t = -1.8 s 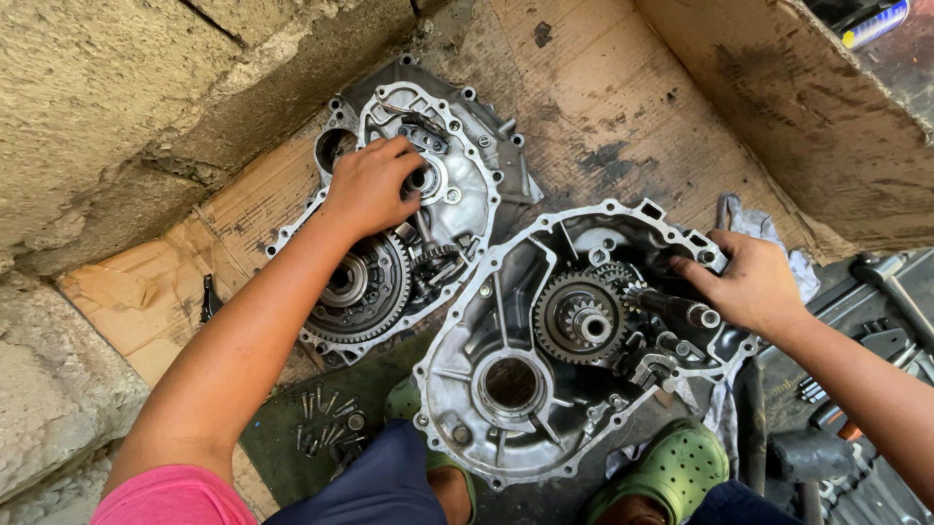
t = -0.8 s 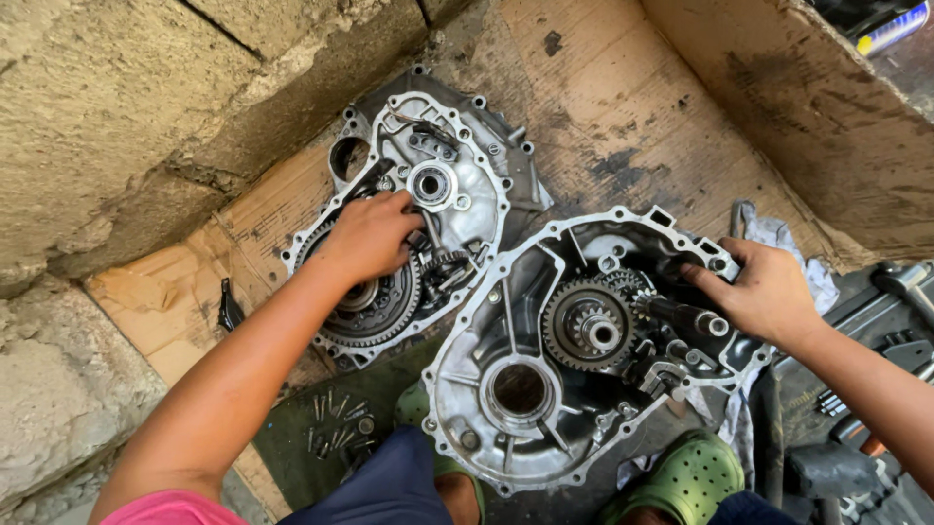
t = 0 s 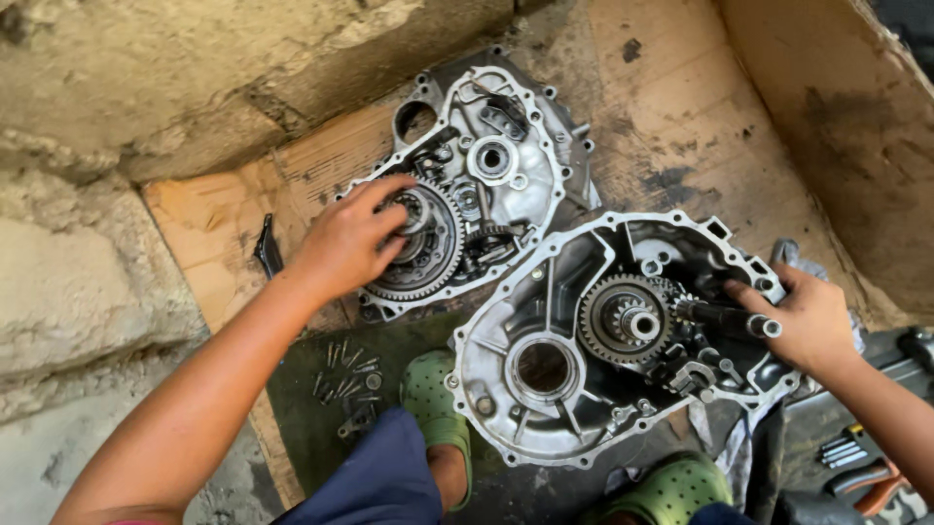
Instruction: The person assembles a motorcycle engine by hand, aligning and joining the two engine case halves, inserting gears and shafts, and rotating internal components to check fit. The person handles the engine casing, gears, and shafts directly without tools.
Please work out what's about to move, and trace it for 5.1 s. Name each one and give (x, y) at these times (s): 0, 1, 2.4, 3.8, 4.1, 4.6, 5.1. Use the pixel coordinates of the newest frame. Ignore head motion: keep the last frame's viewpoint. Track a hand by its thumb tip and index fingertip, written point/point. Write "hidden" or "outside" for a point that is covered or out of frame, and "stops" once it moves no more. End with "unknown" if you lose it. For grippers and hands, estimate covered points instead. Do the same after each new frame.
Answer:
small steel gear on a short shaft: (492, 238) (492, 238) (494, 153) (474, 181) (494, 201) stops
steel ball bearing: (410, 213) (386, 191) (430, 172) (468, 167) (471, 159) (459, 154) (450, 153)
left hand: (400, 241)/(398, 222) (404, 214)/(383, 165) (443, 199)/(430, 146) (471, 197)/(467, 155) (477, 188)/(474, 150) (472, 179)/(457, 138) (467, 177)/(451, 136)
right hand: (732, 289)/(754, 287) (531, 242)/(540, 215) (510, 199)/(504, 189) (474, 201)/(484, 175) (498, 191)/(505, 169) (503, 183)/(512, 169) (526, 156)/(534, 144)

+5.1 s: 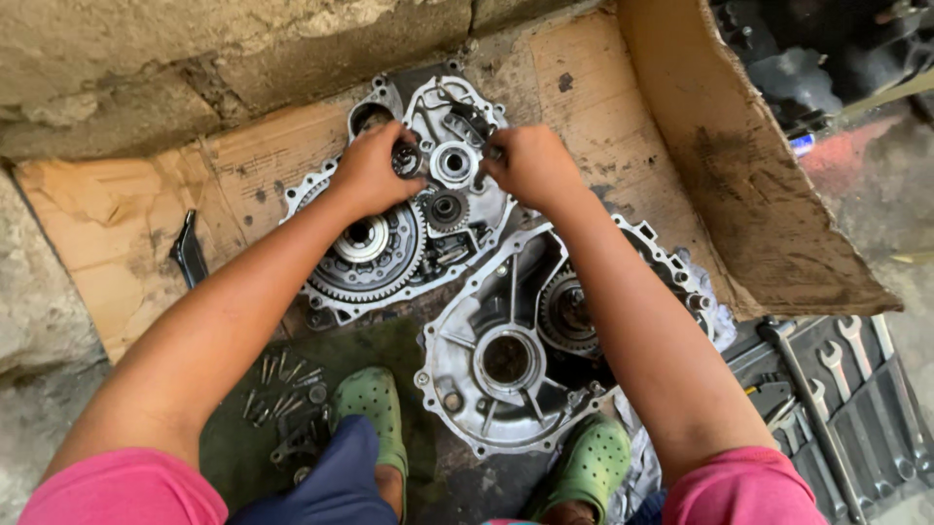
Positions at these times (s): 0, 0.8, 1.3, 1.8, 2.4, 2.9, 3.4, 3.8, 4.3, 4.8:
small steel gear on a short shaft: (445, 209) (445, 209) (438, 206) (599, 145) (774, 258) (737, 246) (736, 245) (706, 213) (607, 178) (474, 159)
steel ball bearing: (406, 157) (406, 155) (369, 218) (362, 231) stops
left hand: (421, 182)/(407, 142) (425, 179)/(408, 138) (376, 241)/(368, 185) (359, 259)/(355, 212) (363, 259)/(359, 207) (355, 261)/(354, 207) (358, 264)/(355, 200) (425, 226)/(417, 170) (599, 219)/(665, 126) (477, 188)/(497, 133)
right hand: (482, 166)/(489, 156) (484, 190)/(485, 169) (449, 217)/(446, 204) (633, 188)/(633, 153) (820, 262)/(805, 259) (775, 249)/(765, 252) (771, 255)/(762, 256) (740, 219)/(713, 214) (638, 149)/(600, 151) (689, 193)/(655, 202)

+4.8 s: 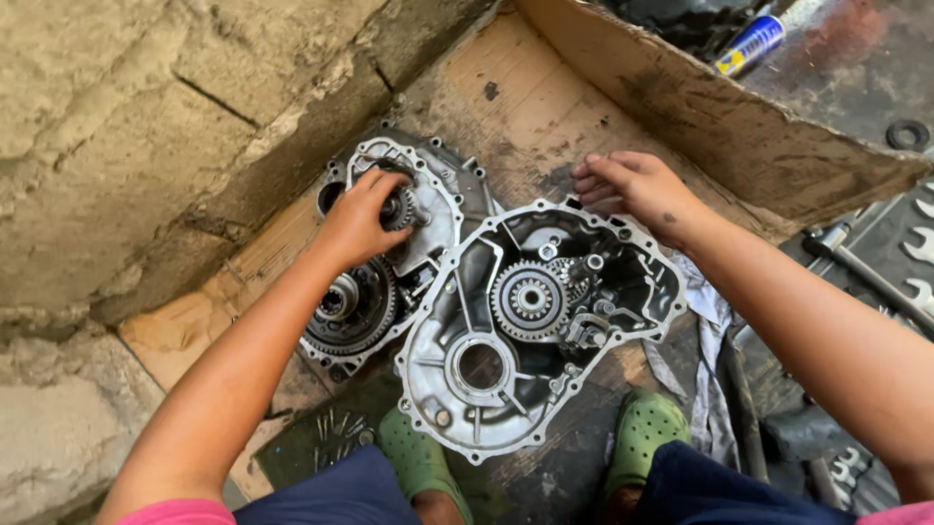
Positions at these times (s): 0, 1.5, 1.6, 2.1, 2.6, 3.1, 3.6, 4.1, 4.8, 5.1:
small steel gear on a short shaft: (397, 209) (418, 213) (419, 212) (419, 214) (422, 219) stops
left hand: (410, 230)/(405, 180) (418, 236)/(423, 187) (416, 238)/(423, 190) (424, 234)/(416, 191) (415, 244)/(406, 190) (402, 254)/(416, 174) (430, 250)/(394, 210) (397, 220)/(394, 193) (371, 253)/(359, 213) (343, 332)/(329, 288)
right hand: (594, 156)/(577, 175) (584, 193)/(576, 202) (586, 196)/(576, 201) (583, 197)/(573, 202) (587, 200)/(578, 204) (587, 204)/(581, 206) (585, 202)/(583, 206) (591, 204)/(589, 204) (629, 175)/(615, 182) (515, 185)/(508, 177)

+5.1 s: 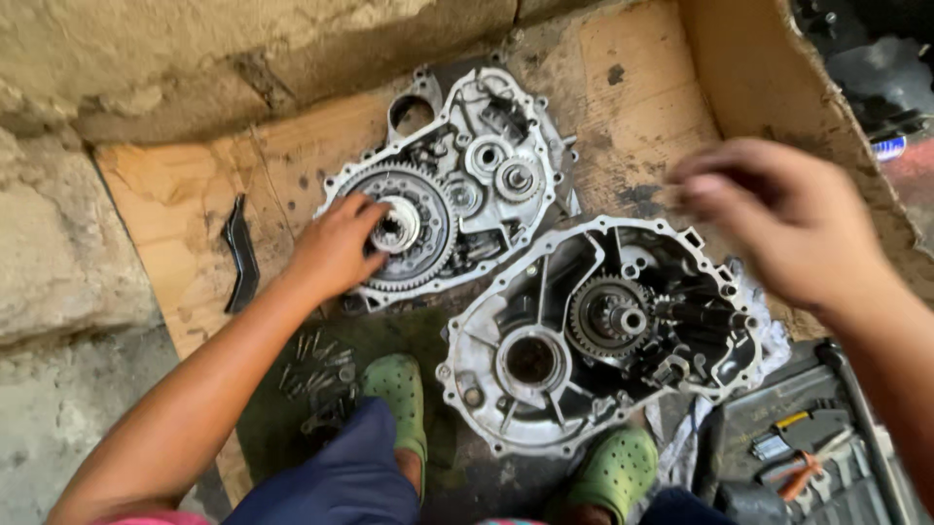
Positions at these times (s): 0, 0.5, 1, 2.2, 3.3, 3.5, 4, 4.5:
steel ball bearing: (391, 226) (406, 234) (544, 364) (621, 317) hidden hidden hidden hidden
left hand: (383, 258)/(384, 203) (418, 263)/(413, 214) (526, 389)/(553, 346) (630, 346)/(647, 292) (406, 263)/(393, 189) (417, 261)/(396, 196) (429, 259)/(405, 198) (430, 264)/(407, 205)
right hand: (709, 200)/(692, 186) (482, 197)/(481, 169) (678, 291)/(684, 269) (722, 281)/(718, 259) (418, 195)/(432, 170) (423, 189)/(448, 173) (436, 183)/(463, 188) (435, 190)/(458, 196)

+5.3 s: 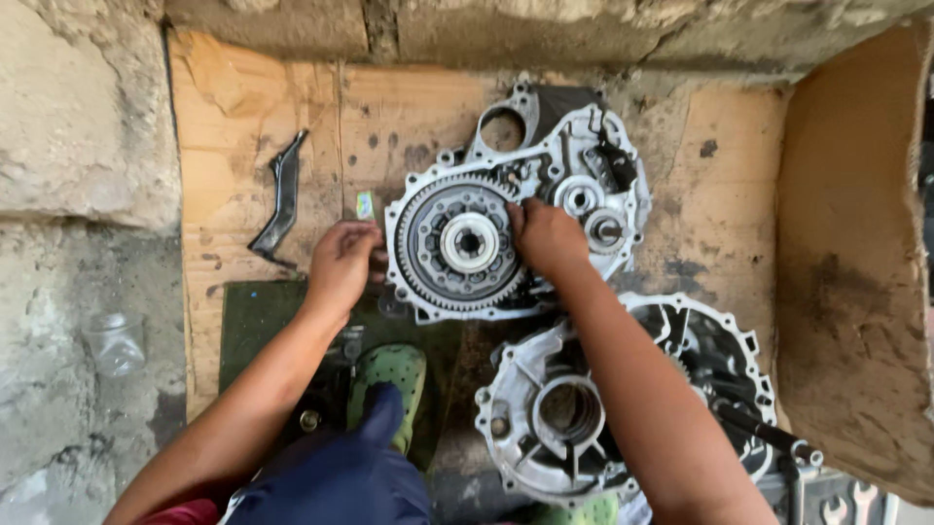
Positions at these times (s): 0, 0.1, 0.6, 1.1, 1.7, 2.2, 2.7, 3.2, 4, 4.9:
left hand: (375, 230)/(376, 227) (383, 241)/(389, 238) (378, 226)/(383, 224) (391, 205)/(403, 236) (468, 284)/(466, 204) (478, 282)/(490, 217) (479, 288)/(502, 215) (480, 283)/(490, 208) (517, 283)/(525, 221) (489, 307)/(493, 306)
right hand: (510, 204)/(525, 216) (512, 210)/(527, 220) (515, 211)/(536, 205) (518, 196)/(530, 207) (512, 206)/(533, 210) (508, 201)/(528, 216) (507, 205)/(532, 222) (533, 206)/(543, 197) (813, 366)/(801, 366) (704, 382)/(685, 396)

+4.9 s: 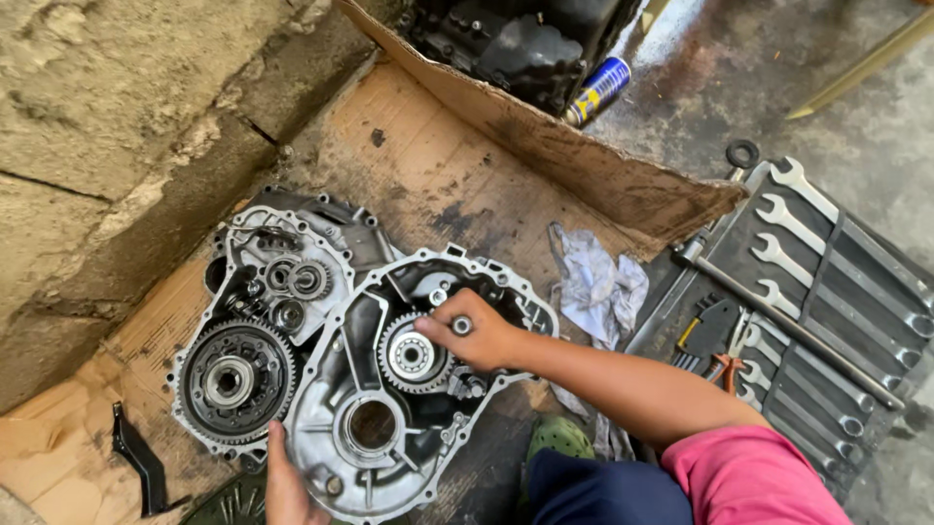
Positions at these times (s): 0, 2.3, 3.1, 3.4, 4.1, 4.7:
engine case half with protruding gear shafts: (409, 382) (569, 213) stops
left hand: (274, 419)/(310, 404) (243, 248)/(217, 229) (314, 304)/(308, 252) (298, 304)/(289, 249) (304, 307)/(284, 253) (281, 298)/(264, 253)
right hand: (422, 327)/(441, 342) (586, 276)/(624, 236) (477, 378)/(483, 362) (467, 374)/(471, 362) (488, 385)/(493, 372) (498, 390)/(499, 375)

